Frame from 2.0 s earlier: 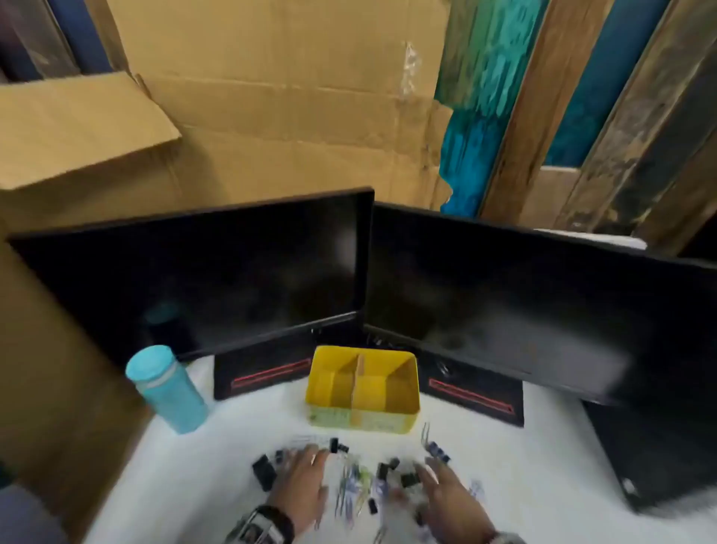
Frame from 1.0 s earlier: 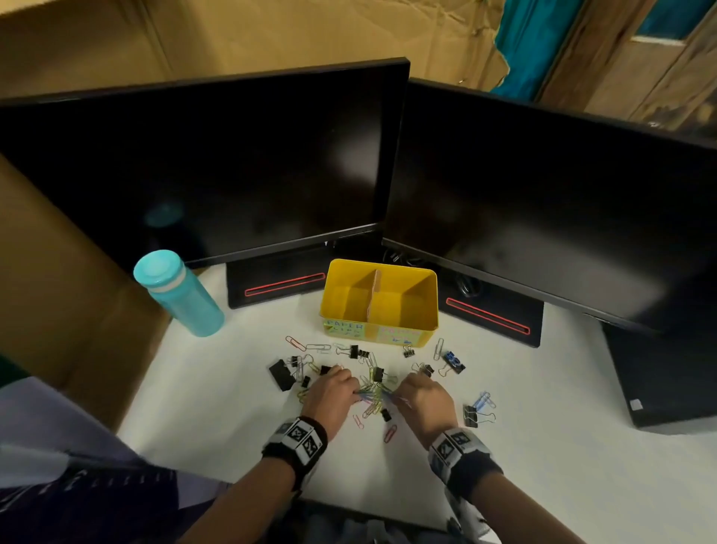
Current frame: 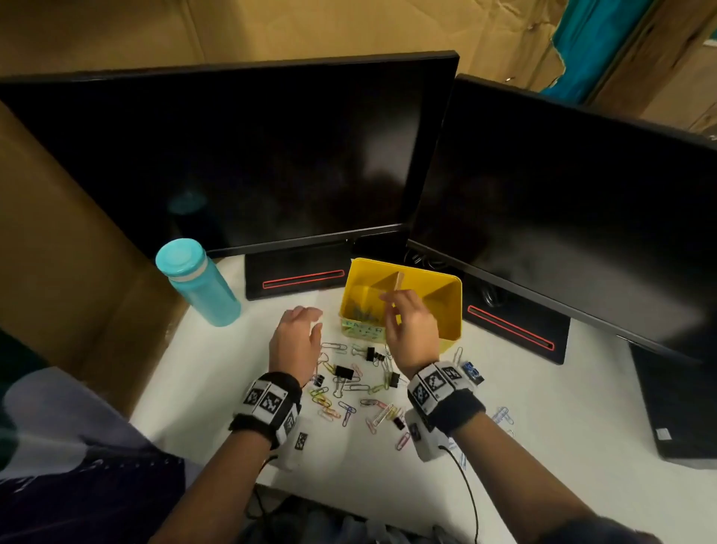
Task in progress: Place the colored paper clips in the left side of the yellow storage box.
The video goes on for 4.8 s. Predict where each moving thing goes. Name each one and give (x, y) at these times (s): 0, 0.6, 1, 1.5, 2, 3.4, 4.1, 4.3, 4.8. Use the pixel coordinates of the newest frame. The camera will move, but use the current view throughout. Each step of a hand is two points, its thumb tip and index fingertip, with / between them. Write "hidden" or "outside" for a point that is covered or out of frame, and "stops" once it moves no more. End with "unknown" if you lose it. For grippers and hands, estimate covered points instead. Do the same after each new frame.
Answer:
left hand: (318, 324)/(321, 312) (283, 360)/(289, 335) (319, 384)/(334, 353) (338, 412)/(334, 399) (332, 398)/(330, 398) (335, 360)/(333, 362) (330, 351)/(334, 341) (340, 370)/(344, 348) (332, 358)/(339, 350)
right hand: (387, 308)/(382, 301) (362, 408)/(337, 382) (363, 398)/(345, 343) (394, 443)/(367, 403) (377, 426)/(369, 392) (358, 407)/(363, 409) (385, 314)/(386, 308) (388, 378)/(386, 377) (382, 420)/(368, 391)

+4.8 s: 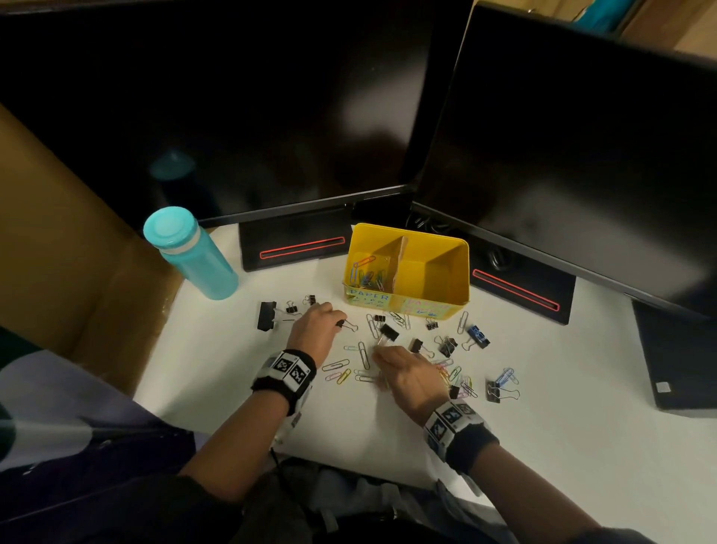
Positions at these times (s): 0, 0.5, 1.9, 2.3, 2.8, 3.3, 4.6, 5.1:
small black binder clip: (341, 323) (330, 313) stops
bunch of yellow and pink paper clips: (386, 378) (386, 378) (386, 378) (377, 374) (372, 376) (387, 284) hidden hidden
silver paper clip: hidden hidden hidden hidden hidden hidden (368, 344) (337, 374)
left hand: (338, 327)/(344, 319) (350, 388)/(354, 355) (328, 397)/(331, 376) (345, 400)/(352, 346) (345, 389)/(343, 384) (353, 388)/(354, 365) (340, 346)/(366, 332) (322, 387)/(341, 368)
right hand: (390, 386)/(375, 359) (397, 363)/(389, 351) (408, 414)/(413, 403) (384, 386)/(378, 350) (380, 374)/(387, 377) (390, 282)/(391, 271) (405, 263)/(404, 257) (391, 378)/(395, 376)

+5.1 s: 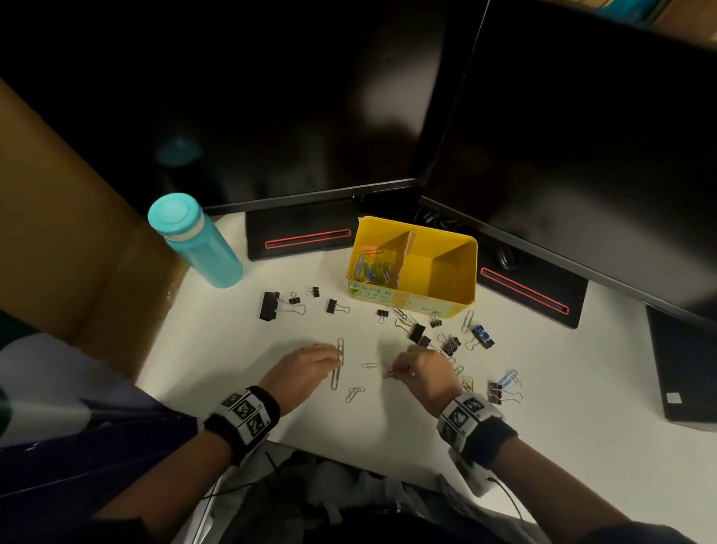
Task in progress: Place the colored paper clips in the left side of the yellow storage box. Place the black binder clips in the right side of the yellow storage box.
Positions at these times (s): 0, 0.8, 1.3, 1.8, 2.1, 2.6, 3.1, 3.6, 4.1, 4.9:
black binder clip with silver handles: (495, 393) (495, 393) (495, 393) (495, 393) (495, 393) (495, 393) (495, 393) (462, 383) (464, 387) (497, 368)
silver paper clip: (337, 368) (343, 360) (348, 357) (312, 306) (373, 250) hidden hidden hidden hidden hidden
left hand: (321, 380)/(341, 362) (334, 369)/(332, 367) (333, 364)/(329, 365) (301, 309)/(302, 312) (362, 256)/(361, 257) (376, 288)/(378, 290) (439, 382)/(446, 369) (402, 386)/(412, 378) (418, 354)/(418, 355) (421, 361)/(421, 357)
right hand: (391, 375)/(395, 372) (354, 390)/(353, 384) (382, 315)/(389, 316) (354, 371)/(355, 355) (378, 367)/(384, 361) (442, 267)/(436, 261) (519, 390)/(512, 374) (470, 378)/(464, 367) (478, 422)/(478, 374) (489, 375)/(493, 360)

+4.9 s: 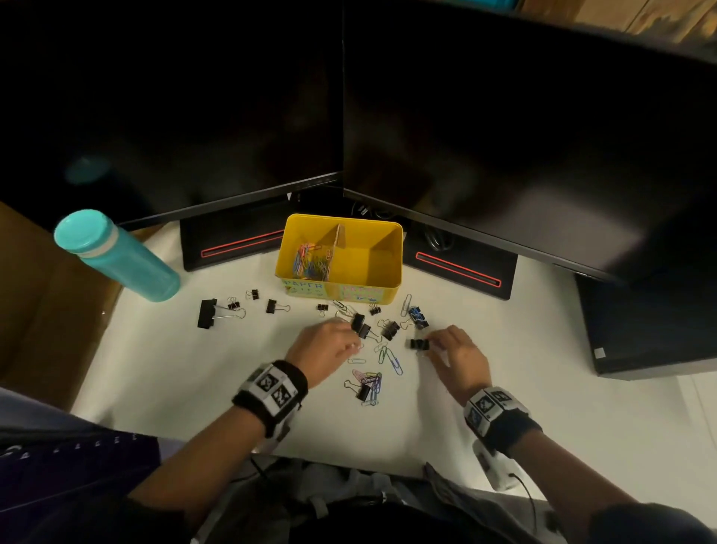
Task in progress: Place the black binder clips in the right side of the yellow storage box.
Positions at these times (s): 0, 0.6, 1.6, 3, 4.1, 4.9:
black binder clip: (364, 393) (349, 374) (316, 367) stops
black binder clip with silver handles: (419, 344) (436, 337) stops
blue paper clips: hidden hidden hidden (362, 379) (362, 379) (364, 356)
left hand: (355, 347)/(355, 344) (342, 362)/(341, 364) (296, 298)/(298, 301) (314, 366)/(318, 350) (355, 363)/(354, 342) (366, 365)/(356, 355)
right hand: (427, 353)/(429, 339) (370, 382)/(370, 363) (317, 244)/(329, 232) (419, 394)/(382, 369) (370, 383)/(378, 352) (370, 375)/(367, 355)

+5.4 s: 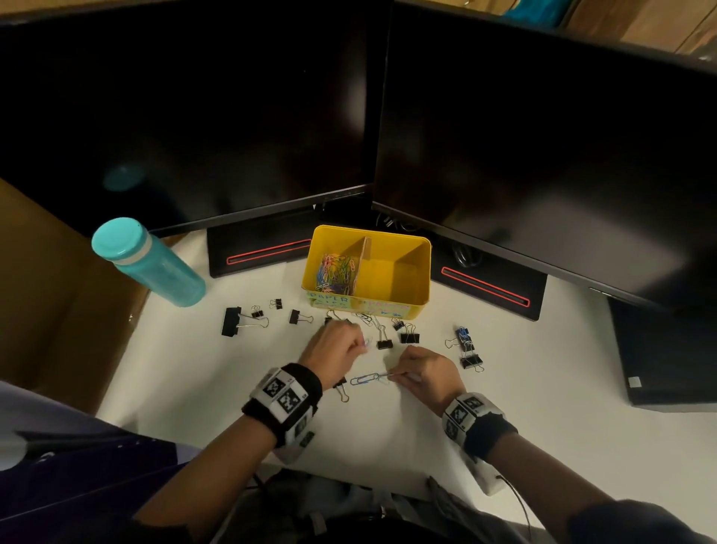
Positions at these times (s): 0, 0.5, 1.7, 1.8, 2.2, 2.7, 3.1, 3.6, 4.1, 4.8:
black binder clip with blue paper clips: (464, 339) (464, 339) (464, 339) (464, 339) (464, 339) (443, 346) hidden hidden hidden hidden
left hand: (367, 346)/(361, 350) (344, 245)/(335, 248) (312, 348)/(307, 338) (317, 343)/(318, 328) (337, 335)/(365, 313) (320, 363)/(334, 353) (340, 326)/(342, 327) (338, 353)/(353, 332) (326, 346)/(326, 348) (321, 350)/(319, 351)
right hand: (391, 379)/(391, 376) (369, 381)/(368, 375) (370, 343)/(358, 326) (369, 351)/(353, 326) (400, 357)/(390, 342) (441, 354)/(443, 344) (411, 353)/(411, 350) (388, 290)/(387, 289) (356, 374)/(366, 356) (365, 376)/(372, 373)

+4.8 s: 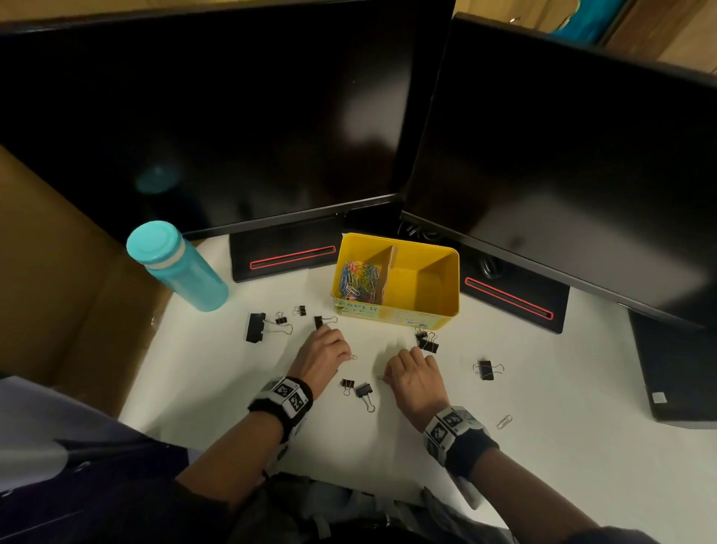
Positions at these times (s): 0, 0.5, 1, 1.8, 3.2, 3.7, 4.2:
large black binder clip: (255, 328) (255, 328) (255, 328) (255, 328) (294, 342) (301, 362) (304, 360)
left hand: (346, 359)/(345, 360) (332, 359)/(340, 360) (342, 355)/(343, 354) (337, 358)/(335, 356) (290, 349)/(300, 322) (313, 377)/(306, 350) (319, 361)/(318, 329)
right hand: (390, 386)/(398, 383) (387, 371)/(392, 380) (373, 273)/(379, 270) (349, 363)/(351, 354) (499, 383)/(504, 367) (472, 404)/(472, 397) (457, 405)/(463, 402)

